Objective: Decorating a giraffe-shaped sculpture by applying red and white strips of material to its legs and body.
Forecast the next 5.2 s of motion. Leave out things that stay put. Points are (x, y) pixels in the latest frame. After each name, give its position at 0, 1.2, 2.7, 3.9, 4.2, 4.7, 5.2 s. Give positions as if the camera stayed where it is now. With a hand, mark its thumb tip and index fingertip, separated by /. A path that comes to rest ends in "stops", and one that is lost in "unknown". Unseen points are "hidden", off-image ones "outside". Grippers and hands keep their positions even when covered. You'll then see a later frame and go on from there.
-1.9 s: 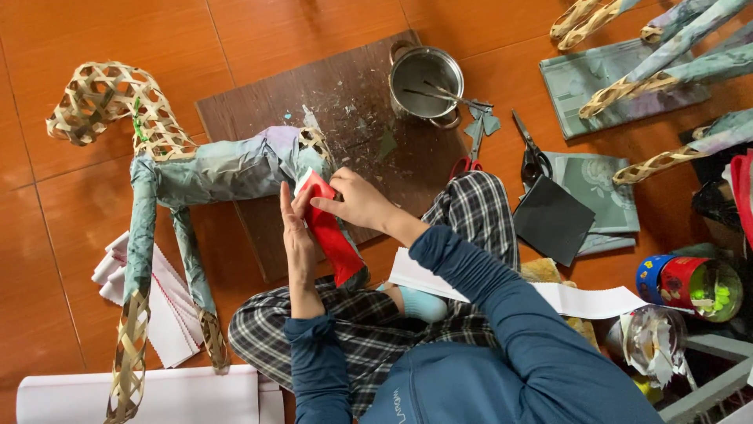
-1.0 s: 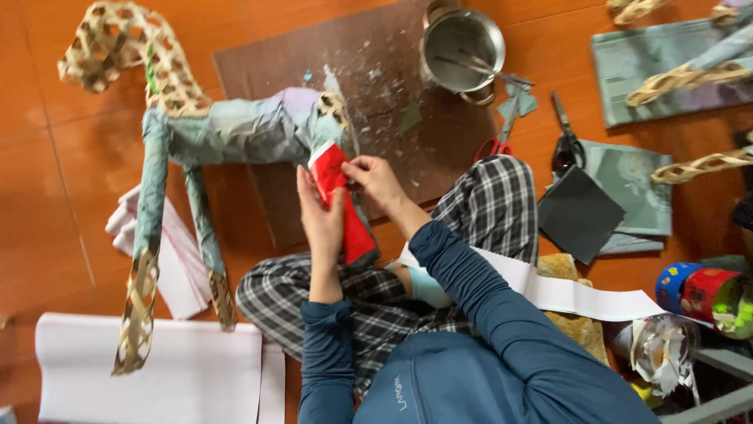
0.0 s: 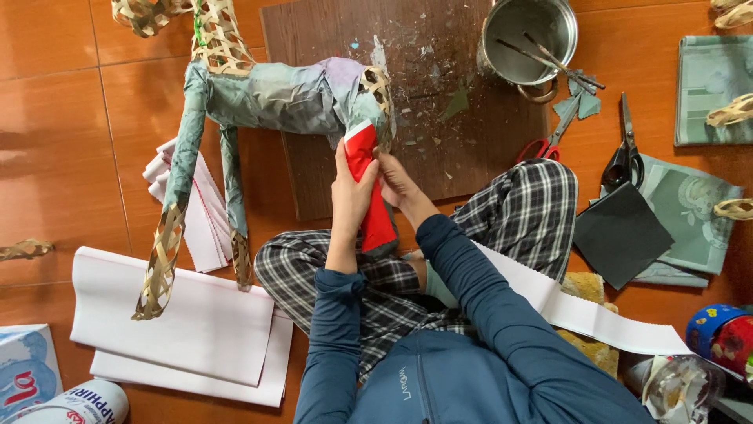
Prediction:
woven bamboo giraffe sculpture: (277, 97) (273, 100) (261, 105) (334, 16) (327, 17) (317, 24) (309, 32)
red paper wrap with white edge: (372, 194) (364, 188) (355, 180) (450, 51) (459, 29) (454, 22) (449, 28)
left hand: (378, 160)/(343, 135) (369, 176)/(326, 153) (334, 218)/(318, 194) (286, 219)/(265, 204) (289, 217)/(292, 197) (318, 195)/(323, 189) (316, 199)/(318, 192)
right hand: (368, 142)/(358, 151) (381, 110)/(381, 117) (380, 182)/(370, 165) (566, 169)/(567, 172) (555, 237)/(578, 217) (576, 239)/(581, 230) (565, 228)/(569, 231)

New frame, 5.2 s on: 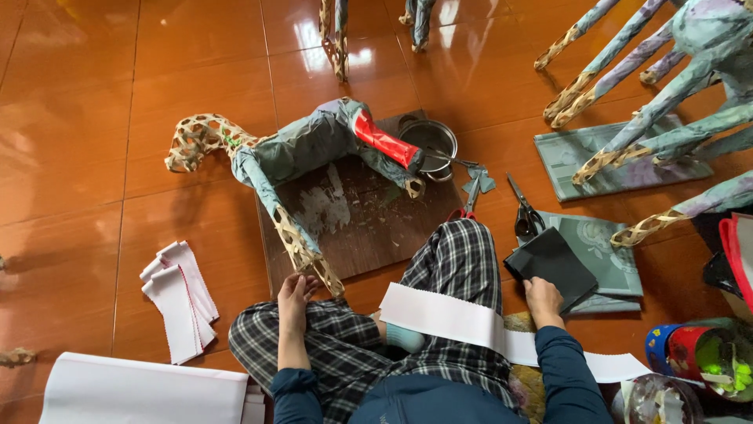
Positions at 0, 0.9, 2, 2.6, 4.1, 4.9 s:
woven bamboo giraffe sculpture: (291, 150) (290, 143) (283, 162) (283, 162) (289, 169) (296, 182)
black paper sheet: (553, 269) (556, 257) (340, 283) (290, 291) (283, 270) (305, 276)
red paper wrap with white edge: (386, 141) (387, 135) (382, 144) (382, 144) (384, 156) (398, 168)
left hand: (301, 275)/(302, 271) (304, 271)/(305, 267) (333, 303)/(314, 284) (272, 318)/(298, 307) (290, 272)/(274, 279) (308, 267)/(276, 266)
right hand: (524, 279)/(529, 283) (559, 264)/(555, 275) (393, 240)/(371, 251) (335, 284)/(321, 249) (291, 266)/(295, 266) (351, 278)/(343, 276)

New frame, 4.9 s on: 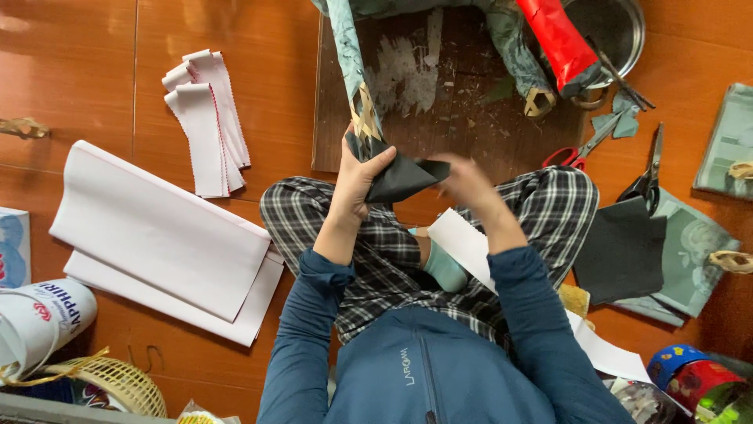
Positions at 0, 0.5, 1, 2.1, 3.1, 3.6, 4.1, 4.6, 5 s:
woven bamboo giraffe sculpture: (412, 6) (409, 2) (409, 11) outside outside outside outside outside outside
black paper sheet: (398, 174) (387, 170) (380, 182) (375, 173) (351, 186) (357, 190) (364, 190) (369, 168) (373, 192)
long red paper strip with white back: hidden hidden hidden hidden (595, 154) (665, 151) (662, 137) (487, 136) (459, 136)
red paper wrap with white edge: (560, 41) (559, 34) (563, 44) (571, 12) (536, 29) (537, 30) (536, 33) (543, 5) (545, 6)
left hand: (393, 147)/(351, 122) (389, 144)/(370, 133) (369, 136)/(365, 127) (384, 143)/(373, 137) (360, 157)/(358, 146) (363, 160)/(362, 155) (370, 161)/(381, 157) (372, 125)/(358, 120) (352, 122)/(366, 139)
right hand: (434, 176)/(424, 167) (387, 158)/(394, 148) (375, 161)/(370, 148) (382, 189)/(380, 150) (614, 144)/(607, 157) (578, 39)/(585, 28) (621, 44)/(610, 15) (388, 161)/(373, 141) (379, 176)/(353, 155)

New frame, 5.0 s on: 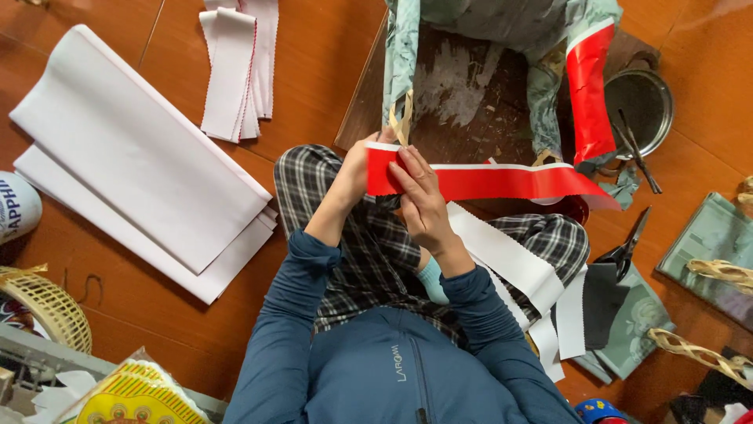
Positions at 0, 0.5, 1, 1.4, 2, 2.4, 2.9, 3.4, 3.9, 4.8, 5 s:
woven bamboo giraffe sculpture: (482, 16) (482, 23) (492, 27) (409, 56) (489, 24) (528, 1) outside (518, 8) (500, 5) (482, 37) (476, 32)
black paper sheet: (386, 201) (389, 196) (385, 198) (388, 197) (388, 203) (388, 207) (383, 206) (378, 205) (372, 204) (376, 218) (377, 221)
long red paper strip with white back: (488, 183) (482, 180) (486, 159) (495, 166) (491, 169) (491, 179) (497, 169) (328, 129) (403, 132) (444, 163) (443, 158)
red paper wrap with white edge: (591, 94) (593, 88) (602, 103) (606, 107) (594, 108) (618, 108) (618, 111) (609, 121) (592, 119) (589, 124) (588, 116)
left hand: (393, 130)/(397, 149) (387, 168)/(377, 165) (365, 158)/(368, 166) (369, 174)/(378, 152) (407, 186)/(379, 151) (401, 178)/(398, 166) (402, 180)/(372, 139) (426, 76)/(398, 46) (399, 160)/(379, 137) (401, 180)/(383, 149) (413, 186)/(392, 153)
right hand: (403, 191)/(388, 164) (431, 200)/(422, 184) (426, 178)/(433, 165) (425, 178)/(429, 164) (420, 181)/(414, 172) (391, 147)/(414, 124) (398, 156)/(399, 136) (371, 181)/(391, 142) (412, 158)/(410, 157) (390, 158)/(388, 153) (377, 152)/(380, 150)

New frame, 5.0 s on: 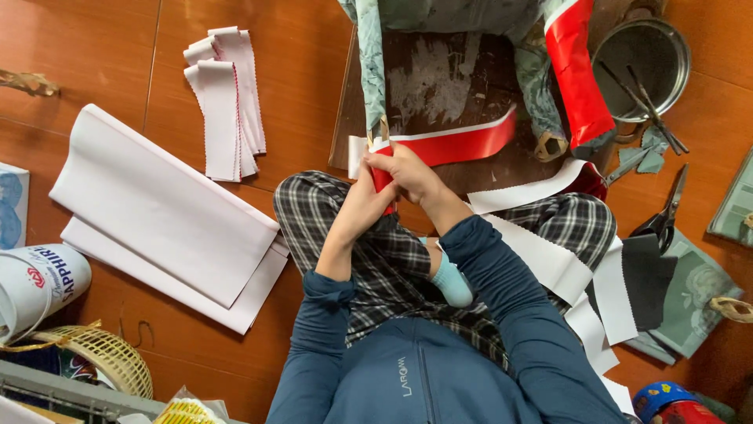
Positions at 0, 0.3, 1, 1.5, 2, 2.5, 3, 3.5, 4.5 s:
woven bamboo giraffe sculpture: (441, 14) (434, 9) (434, 1) (430, 7) (437, 11) (443, 4) (447, 5) (436, 0) outside
black paper sheet: (383, 223) (385, 227) (373, 230) (377, 231) (392, 238) (378, 243) (375, 241) (381, 237) (371, 229)
long red paper strip with white back: (435, 148) (376, 168) (400, 130) (413, 126) (386, 176) (389, 116) (394, 132) (377, 176) (373, 107)
left hand: (409, 183)/(384, 154) (348, 152)/(288, 138) (389, 157)/(360, 130) (389, 160)/(365, 135) (410, 187)/(358, 133) (427, 124)/(425, 68) (397, 144)/(360, 118) (398, 153)/(361, 115) (380, 106)/(348, 74)
right hand: (369, 156)/(373, 152) (364, 155)/(374, 135) (414, 131)/(420, 148) (402, 156)/(394, 140) (380, 117)/(373, 132) (379, 148)/(389, 138) (454, 120)/(454, 127) (353, 104)/(354, 115) (384, 95)/(385, 116)

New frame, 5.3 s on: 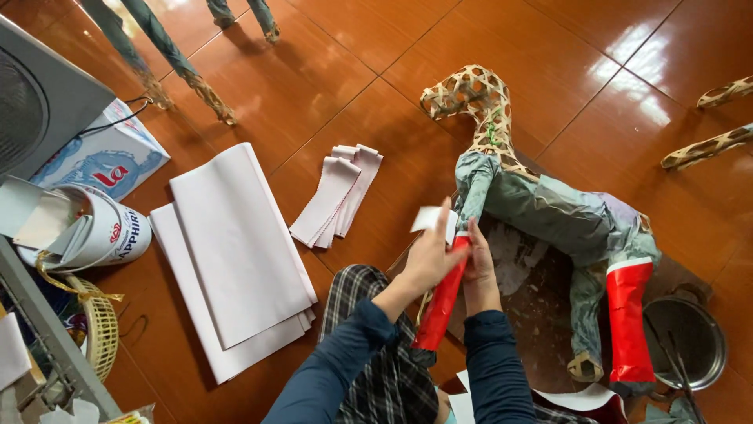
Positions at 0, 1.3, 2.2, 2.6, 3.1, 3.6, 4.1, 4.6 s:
black paper sheet: (422, 357) (404, 331) (427, 353) (433, 358) (431, 357) (421, 352) (418, 340) (405, 340)
long red paper strip with white back: (444, 292) (434, 271) (454, 288) (460, 293) (459, 294) (454, 287) (449, 274) (436, 278)
red paper wrap with white edge: (629, 320) (600, 304) (631, 321) (632, 324) (638, 324) (639, 304) (629, 319) (619, 314)
thin glue applicator stick: (682, 365) (699, 369) (548, 265) (493, 240) (691, 293) outside stops
left hand: (468, 250)/(449, 200) (462, 206)/(472, 193) (467, 240)/(468, 200) (469, 250)/(474, 205) (472, 248)/(476, 204) (471, 229)/(466, 198) (471, 206)/(474, 188) (474, 235)/(457, 206)
right hand: (474, 210)/(457, 225) (660, 372)/(666, 368) (556, 329)/(550, 310) (516, 303)/(509, 288) (688, 372)/(690, 352) (612, 332)/(616, 327) (476, 231)/(474, 232) (473, 234)/(470, 242)

